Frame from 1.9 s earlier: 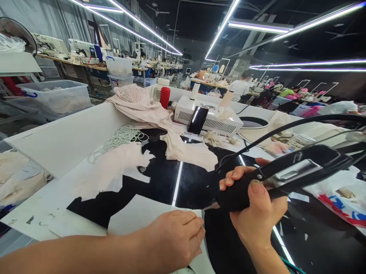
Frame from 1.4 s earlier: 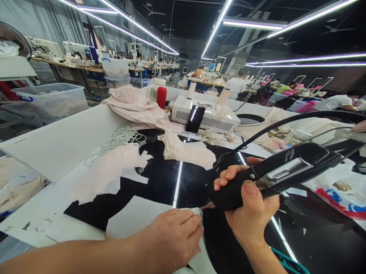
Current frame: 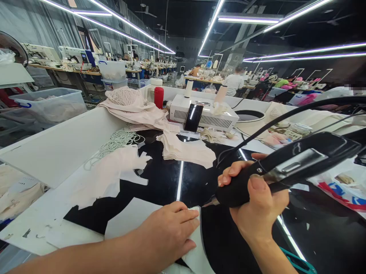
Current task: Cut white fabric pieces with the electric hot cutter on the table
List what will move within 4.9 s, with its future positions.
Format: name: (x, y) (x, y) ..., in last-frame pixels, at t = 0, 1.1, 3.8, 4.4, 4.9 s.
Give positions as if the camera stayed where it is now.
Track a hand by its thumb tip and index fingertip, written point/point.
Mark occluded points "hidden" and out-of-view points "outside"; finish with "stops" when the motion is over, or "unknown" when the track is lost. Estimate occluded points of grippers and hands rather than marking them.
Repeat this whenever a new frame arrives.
black electric hot cutter: (281, 169) (263, 171) hidden (326, 213) (324, 217)
white fabric piece: (142, 216) (140, 216) (158, 214) (150, 212) (149, 212)
left hand: (199, 244)/(198, 225) (199, 237)/(197, 228) (180, 221)/(186, 203) (206, 241)/(203, 250) (206, 236)/(200, 250)
right hand: (247, 170)/(252, 158) (231, 172)/(239, 161) unknown

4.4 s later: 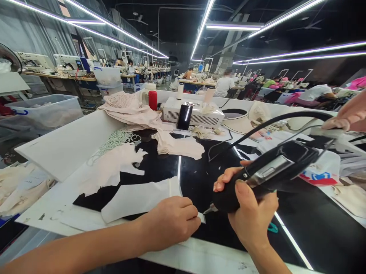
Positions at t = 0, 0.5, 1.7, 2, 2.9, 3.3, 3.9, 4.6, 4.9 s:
black electric hot cutter: (265, 174) (264, 175) (261, 174) (258, 175) (268, 182) (273, 181) (247, 170) (260, 178) (252, 178)
left hand: (194, 216)/(193, 224) (195, 213)/(190, 225) (196, 214)/(188, 222) (196, 215)/(191, 223) (187, 211)/(186, 219) (186, 211)/(182, 219) stops
right hand: (232, 175)/(241, 166) (231, 178)/(240, 167) (225, 174)/(240, 170) (224, 176)/(239, 171) (228, 184)/(239, 171) (234, 181)/(243, 171) (216, 171)/(228, 162) (227, 175)/(238, 165) (221, 181)/(231, 168)

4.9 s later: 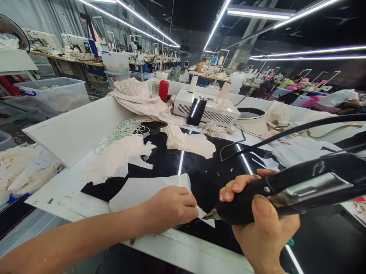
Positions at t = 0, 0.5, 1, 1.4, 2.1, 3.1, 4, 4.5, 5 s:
black electric hot cutter: (293, 190) (301, 197) (307, 184) (288, 172) (262, 164) (256, 162) (252, 166) (253, 176) (250, 175)
white fabric piece: (150, 190) (150, 190) (182, 196) (184, 205) (169, 214) (165, 212) (164, 213) stops
left hand: (195, 209)/(188, 217) (194, 208)/(186, 217) (184, 197)/(184, 201) (181, 216)/(181, 221) (186, 213)/(192, 198) (180, 211)/(184, 198) (182, 209)/(180, 198) (180, 216)/(188, 200) (180, 216)/(183, 199)
right hand: (251, 189)/(259, 174) (263, 193)/(270, 178) (259, 180)/(270, 170) (250, 168)/(261, 161) (231, 162)/(240, 162) (225, 160)/(233, 161) (220, 167)/(226, 164) (219, 176)/(228, 170) (219, 174)/(230, 168)

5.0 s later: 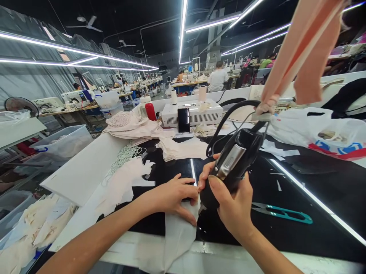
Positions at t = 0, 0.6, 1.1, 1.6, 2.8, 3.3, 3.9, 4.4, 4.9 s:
black electric hot cutter: (230, 166) (238, 169) (245, 169) (261, 181) (216, 150) (217, 150) (220, 156) (228, 159) (227, 161)
left hand: (196, 227)/(194, 208) (175, 219)/(184, 221) (181, 201)/(191, 201) (188, 202)/(193, 203) (188, 206)/(190, 209) unknown
right hand: (205, 173)/(214, 165) (207, 176)/(219, 167) (216, 176)/(224, 164) (229, 188)/(233, 172) (194, 158)/(203, 149) (193, 160)/(203, 150) (196, 165)/(205, 154) (202, 165)/(213, 155) (199, 170)/(209, 159)

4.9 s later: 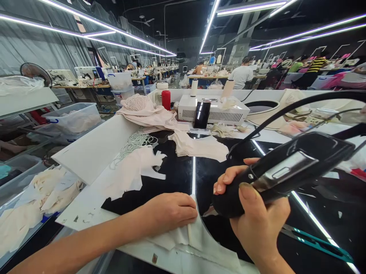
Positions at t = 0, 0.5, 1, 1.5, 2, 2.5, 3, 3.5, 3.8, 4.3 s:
black electric hot cutter: (280, 174) (272, 174) (287, 184) (324, 240) (306, 236) (296, 214) (296, 214) (292, 201) (275, 197) (268, 182)
white fabric piece: (186, 236) (182, 236) (183, 237) (187, 237) (179, 237) (183, 241) (185, 240) (185, 240) (184, 245) (185, 246)
left hand: (198, 219)/(196, 221) (197, 220)/(196, 220) (196, 219)/(195, 221) (203, 233)/(206, 234) (193, 234)/(195, 236) (197, 236)/(201, 239) (197, 236)/(201, 237) (197, 234)/(201, 236) (196, 232)/(199, 235) (196, 232)/(199, 234)
right hand: (235, 177)/(245, 165) (229, 177)/(240, 165) (241, 185)/(252, 172) (294, 229)/(295, 202) (275, 223)/(286, 200) (257, 207)/(266, 187) (259, 209)/(272, 189) (246, 199)/(258, 183) (237, 190)/(252, 175) (226, 180)/(240, 169)

